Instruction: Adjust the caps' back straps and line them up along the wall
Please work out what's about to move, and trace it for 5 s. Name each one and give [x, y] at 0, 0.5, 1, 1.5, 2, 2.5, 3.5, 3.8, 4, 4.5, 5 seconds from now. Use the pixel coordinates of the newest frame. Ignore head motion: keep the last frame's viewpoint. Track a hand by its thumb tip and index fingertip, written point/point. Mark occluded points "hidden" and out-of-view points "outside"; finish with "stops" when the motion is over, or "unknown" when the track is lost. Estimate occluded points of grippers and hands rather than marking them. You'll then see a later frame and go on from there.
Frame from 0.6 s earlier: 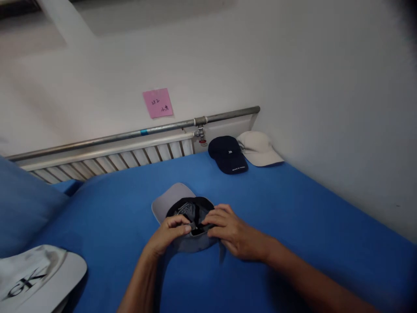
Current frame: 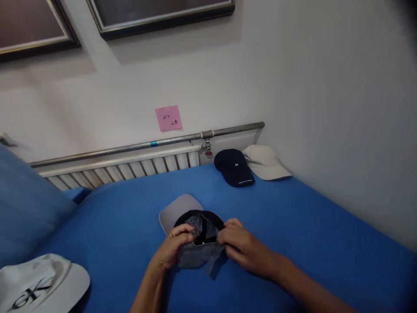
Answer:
gray embroidered baseball cap: [193, 230] [199, 235] stops
left hand: [194, 236]/[195, 235] [196, 242]/[194, 239] [196, 242]/[196, 238] [200, 242]/[198, 238] [202, 246]/[202, 241] [204, 247]/[202, 243] [208, 251]/[204, 248] [207, 251]/[204, 248] [208, 251]/[204, 249] [211, 254]/[206, 250] [213, 257]/[202, 250]
right hand: [226, 244]/[220, 250] [222, 253]/[212, 239] [219, 243]/[216, 241] [215, 247]/[210, 243] [214, 245]/[208, 243] [212, 244]/[212, 246] [216, 257]/[213, 249] [219, 257]/[213, 246] [218, 258]/[212, 249] [215, 254]/[211, 248] [214, 256]/[213, 253]

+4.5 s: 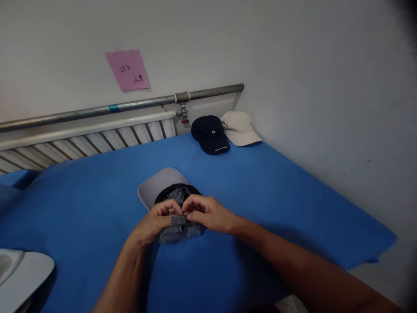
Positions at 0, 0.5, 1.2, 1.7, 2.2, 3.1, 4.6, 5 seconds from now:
left hand: [184, 217]/[180, 214] [186, 219]/[176, 214] [182, 220]/[181, 221] [185, 218]/[184, 217] [187, 221]/[187, 221] [187, 219]/[184, 221] [178, 219]/[173, 221] [185, 220]/[187, 224]
right hand: [188, 216]/[183, 212] [186, 218]/[185, 216] [186, 212]/[186, 209] [189, 211]/[189, 212] [192, 216]/[191, 216] [188, 226]/[184, 217] [192, 219]/[186, 216] [194, 219]/[184, 207]

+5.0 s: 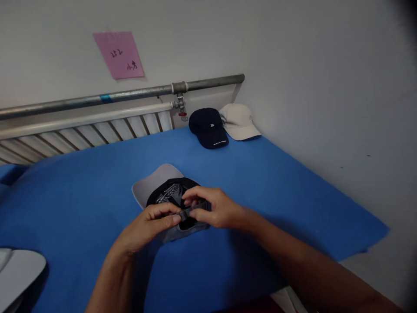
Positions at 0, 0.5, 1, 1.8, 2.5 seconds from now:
left hand: [183, 215]/[184, 219] [182, 218]/[184, 219] [184, 216]/[179, 223] [184, 216]/[173, 218] [182, 216]/[174, 218]
right hand: [192, 214]/[181, 202] [191, 213]/[185, 207] [187, 222]/[178, 218] [190, 216]/[181, 214] [190, 219]/[182, 216]

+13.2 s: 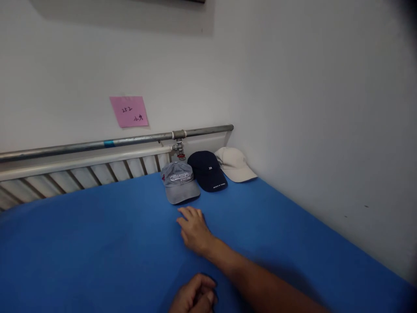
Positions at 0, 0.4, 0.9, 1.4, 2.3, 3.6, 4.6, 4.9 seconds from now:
white CK baseball cap: outside outside outside outside [169, 270] [158, 289] [167, 303] outside
left hand: [214, 290]/[215, 291] [189, 278]/[190, 279] outside unknown
right hand: [181, 227]/[175, 222] [178, 240]/[171, 239] [178, 246]/[173, 242] [182, 250]/[174, 248] [195, 247]/[189, 227] [193, 296]/[188, 302] [197, 272]/[194, 274] outside

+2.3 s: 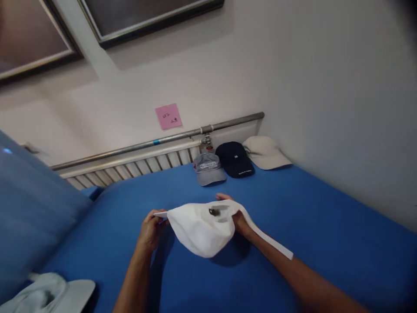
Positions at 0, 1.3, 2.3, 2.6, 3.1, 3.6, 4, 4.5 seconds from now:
white CK baseball cap: [202, 228] [192, 231] [200, 239] [194, 240] [201, 241] stops
left hand: [164, 217]/[160, 214] [171, 220]/[172, 222] [183, 237]/[190, 237] [192, 240]/[193, 241] [186, 235]/[189, 234] [184, 228]/[185, 233] stops
right hand: [219, 209]/[215, 196] [215, 231]/[212, 233] [218, 216]/[216, 219] [197, 240]/[196, 234] [205, 217]/[205, 217] [204, 219]/[205, 216] [203, 222]/[204, 218] [203, 224]/[204, 220]

